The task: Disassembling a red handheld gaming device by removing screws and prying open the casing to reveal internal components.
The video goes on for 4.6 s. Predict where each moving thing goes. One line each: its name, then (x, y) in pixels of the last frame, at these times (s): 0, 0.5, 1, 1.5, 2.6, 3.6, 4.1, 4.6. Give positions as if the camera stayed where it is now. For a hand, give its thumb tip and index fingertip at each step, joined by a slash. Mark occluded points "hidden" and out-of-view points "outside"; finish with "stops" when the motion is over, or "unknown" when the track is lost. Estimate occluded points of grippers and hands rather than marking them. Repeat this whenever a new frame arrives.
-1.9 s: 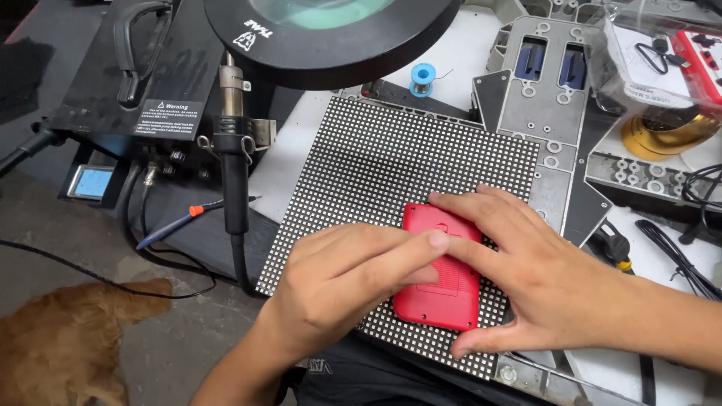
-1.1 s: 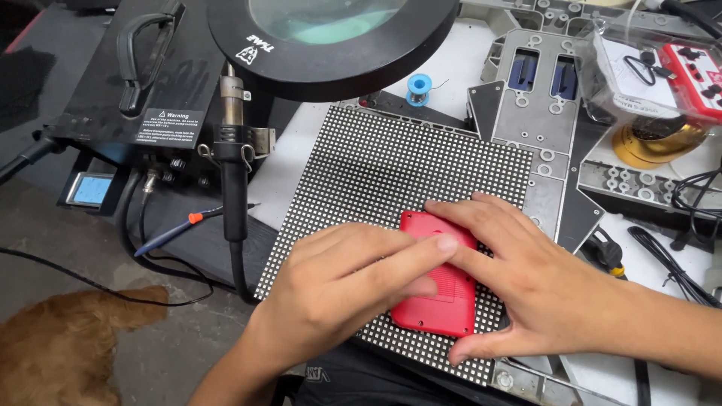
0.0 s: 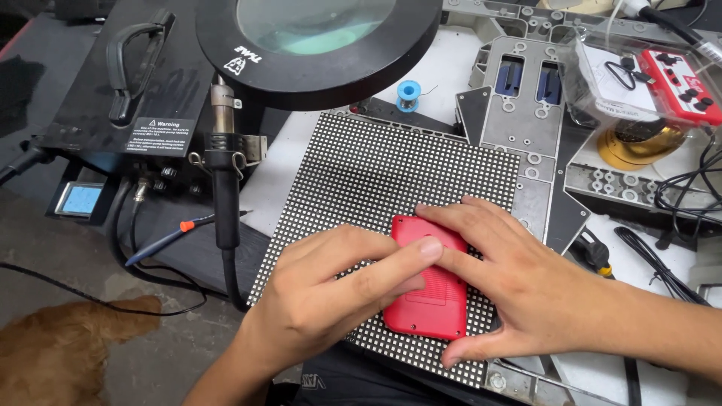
red handheld gaming device: (428, 280) (426, 280) (425, 281) (440, 280) (494, 280) (424, 295) (440, 297) (449, 294)
left hand: (409, 276)/(429, 247) (397, 208)/(405, 161) (398, 206)/(419, 164) (391, 213)/(441, 189) (356, 169)/(381, 131) (407, 230)/(447, 178) (418, 235)/(454, 209) (418, 214)/(488, 222)
right hand: (444, 367)/(413, 240) (444, 368)/(410, 243) (442, 367)/(407, 245) (458, 369)/(422, 247) (512, 348)/(467, 258) (418, 289)/(422, 238) (444, 287)/(449, 236) (458, 294)/(459, 229)

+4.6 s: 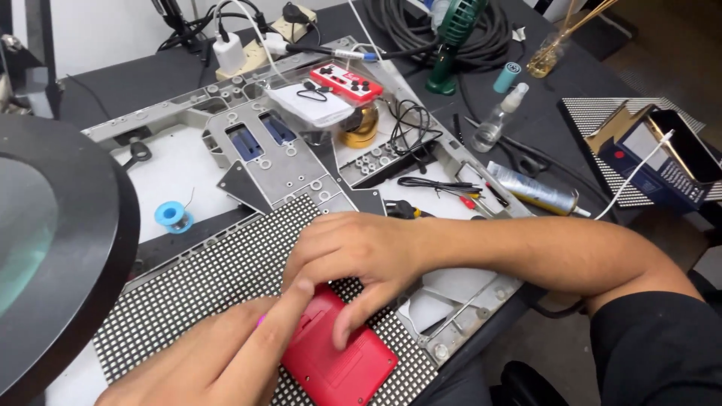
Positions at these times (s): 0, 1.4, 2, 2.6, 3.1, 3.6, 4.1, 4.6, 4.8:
red handheld gaming device: (335, 352) (318, 359) (326, 359) (315, 365) (312, 366) (317, 371) (336, 371) (339, 369) (341, 366)
left hand: (249, 330)/(304, 280) (250, 347)/(259, 261) (251, 323)/(260, 247) (231, 328)/(238, 253) (228, 323)/(240, 256) (211, 321)/(218, 246) (311, 308)/(332, 256) (322, 292)/(351, 236) (323, 283)/(345, 232)
right hand: (340, 347)/(296, 297) (324, 361)/(277, 293) (323, 353)/(280, 299) (315, 372)/(264, 320) (327, 390)/(257, 338) (334, 375)/(265, 335) (380, 342)/(283, 265) (379, 348)/(284, 291) (383, 348)/(288, 290)

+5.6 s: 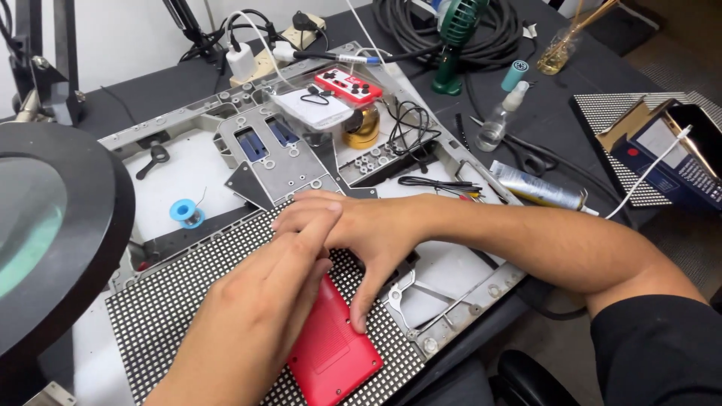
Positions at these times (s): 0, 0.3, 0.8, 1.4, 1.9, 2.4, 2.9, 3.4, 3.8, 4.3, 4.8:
red handheld gaming device: (327, 341) (319, 342) (312, 348) (321, 346) (327, 324) (331, 317) (319, 345) (308, 348) (306, 342) (311, 341) (313, 341)
left hand: (321, 276)/(332, 217) (315, 274)/(337, 208) (321, 296)/(342, 241) (330, 272)/(341, 224) (324, 263)/(347, 220) (335, 279)/(348, 209) (324, 270)/(340, 200) (312, 275)/(320, 207) (295, 258)/(301, 209) (289, 262)/(298, 216) (294, 254)/(309, 219)
right hand: (367, 327)/(281, 262) (362, 324)/(277, 251) (351, 328)/(261, 259) (360, 323)/(278, 258) (365, 325)/(284, 242) (369, 320)/(296, 270) (356, 319)/(269, 252) (344, 321)/(259, 256) (343, 320)/(256, 241) (341, 312)/(266, 266) (319, 280)/(319, 265)

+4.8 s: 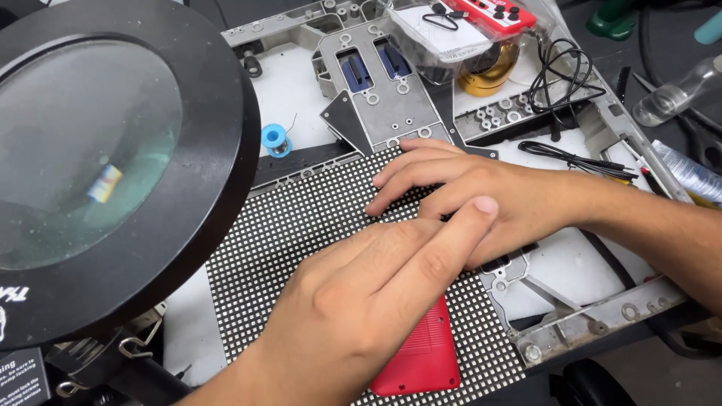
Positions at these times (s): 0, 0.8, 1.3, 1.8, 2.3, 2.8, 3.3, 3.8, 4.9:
red handheld gaming device: (420, 338) (412, 314) (411, 313) (411, 316) (412, 315) (426, 295) (416, 296) (418, 311) (424, 309)
small screwdriver with purple cap: hidden hidden (479, 313) (480, 325) (477, 328) hidden hidden hidden hidden
left hand: (443, 247)/(484, 208) (471, 321)/(529, 281) (475, 328)/(523, 314) (473, 329)/(519, 327) (477, 323)/(515, 327) (470, 383)/(523, 341) (473, 375)/(574, 328) (472, 359)/(533, 321) (502, 367)/(570, 300)
right hand: (437, 268)/(436, 248) (421, 265)/(385, 250) (417, 276)/(375, 272) (418, 285)/(375, 274) (425, 292)/(375, 274) (434, 296)/(389, 265) (430, 292)/(385, 263) (426, 288)/(382, 266) (432, 287)/(389, 264)

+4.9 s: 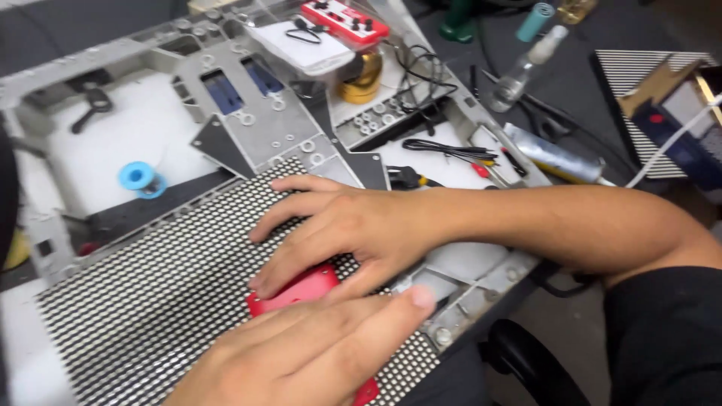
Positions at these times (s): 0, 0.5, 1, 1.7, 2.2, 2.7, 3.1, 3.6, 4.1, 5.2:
red handheld gaming device: (311, 333) (312, 320) (309, 330) (304, 348) (301, 349) (298, 349) stops
left hand: (373, 377)/(419, 293) (376, 341)/(426, 296) (361, 351)/(404, 301) (320, 332)/(361, 285) (335, 342)/(361, 288) (331, 359)/(374, 314) outside/(432, 380) outside outside outside
right hand: (315, 308)/(269, 295) (319, 307)/(269, 291) (314, 306)/(269, 294) (303, 302)/(258, 295) (321, 324)/(258, 304) (328, 336)/(254, 301) (325, 346)/(253, 300) (328, 352)/(252, 300) (329, 349)/(254, 301) (332, 346)/(255, 296)

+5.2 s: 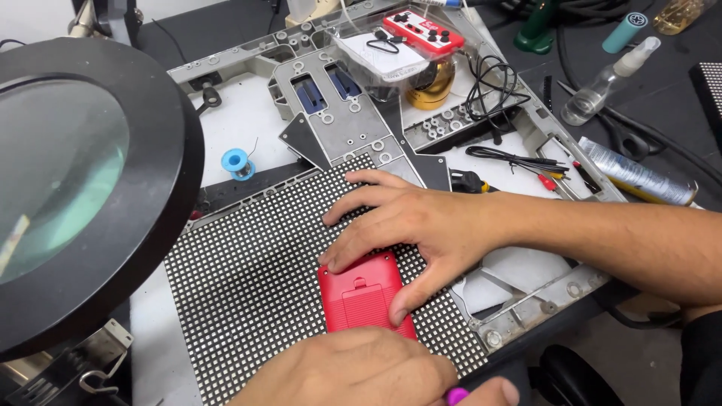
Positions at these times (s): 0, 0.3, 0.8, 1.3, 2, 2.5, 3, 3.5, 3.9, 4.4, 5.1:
red handheld gaming device: (368, 316) (368, 316) (367, 316) (367, 315) (363, 324) (362, 324) (360, 325) (362, 327) stops
small screwdriver with purple cap: (457, 396) (441, 392) hidden hidden outside outside outside outside outside outside hidden
left hand: (499, 391)/(436, 391) (492, 392)/outside (457, 376)/(520, 368) (429, 371)/(413, 383) outside/(423, 404) (430, 397)/(483, 370) (417, 399)/(482, 384) (396, 389)/(416, 396) (371, 390)/outside outside outside
right hand: (399, 322)/(336, 269) (397, 321)/(335, 271) (394, 318)/(332, 268) (391, 313)/(335, 270) (390, 326)/(329, 274) (392, 329)/(327, 271) (388, 328)/(328, 273) stops

